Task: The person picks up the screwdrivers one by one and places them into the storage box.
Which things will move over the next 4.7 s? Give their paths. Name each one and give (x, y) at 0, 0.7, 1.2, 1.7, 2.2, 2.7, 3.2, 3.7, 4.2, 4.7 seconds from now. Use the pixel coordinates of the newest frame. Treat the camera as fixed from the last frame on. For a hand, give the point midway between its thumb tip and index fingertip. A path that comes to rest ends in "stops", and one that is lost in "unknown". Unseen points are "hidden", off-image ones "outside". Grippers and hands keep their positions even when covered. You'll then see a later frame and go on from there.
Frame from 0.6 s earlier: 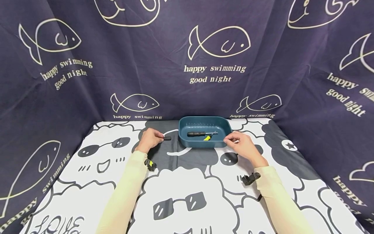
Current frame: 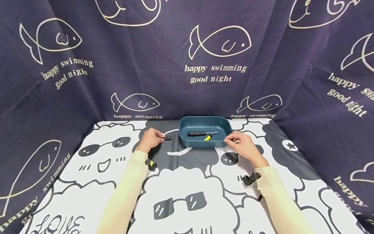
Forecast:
small black screwdriver: (165, 138) (165, 137) (164, 134) (164, 132) (165, 129) (167, 126) (168, 125) (170, 124) stops
left hand: (166, 139) (166, 138) (166, 135) (166, 133) (167, 129) (168, 127) (169, 126) (171, 125) stops

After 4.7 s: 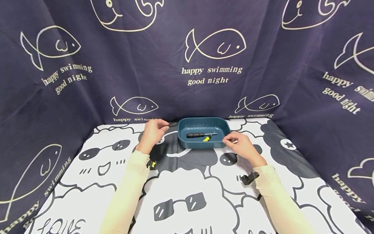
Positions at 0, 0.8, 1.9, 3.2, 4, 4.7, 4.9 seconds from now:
small black screwdriver: (170, 125) (172, 125) (186, 124) (203, 128) (207, 130) stops
left hand: (171, 126) (174, 126) (187, 125) (204, 129) (209, 131) stops

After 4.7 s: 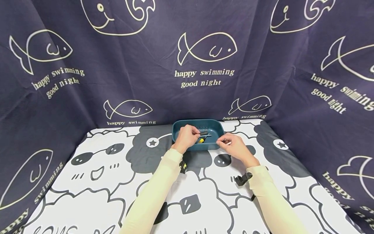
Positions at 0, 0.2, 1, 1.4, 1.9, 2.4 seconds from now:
left hand: (203, 135) (203, 135) (202, 133) (195, 130) (182, 128) (168, 127)

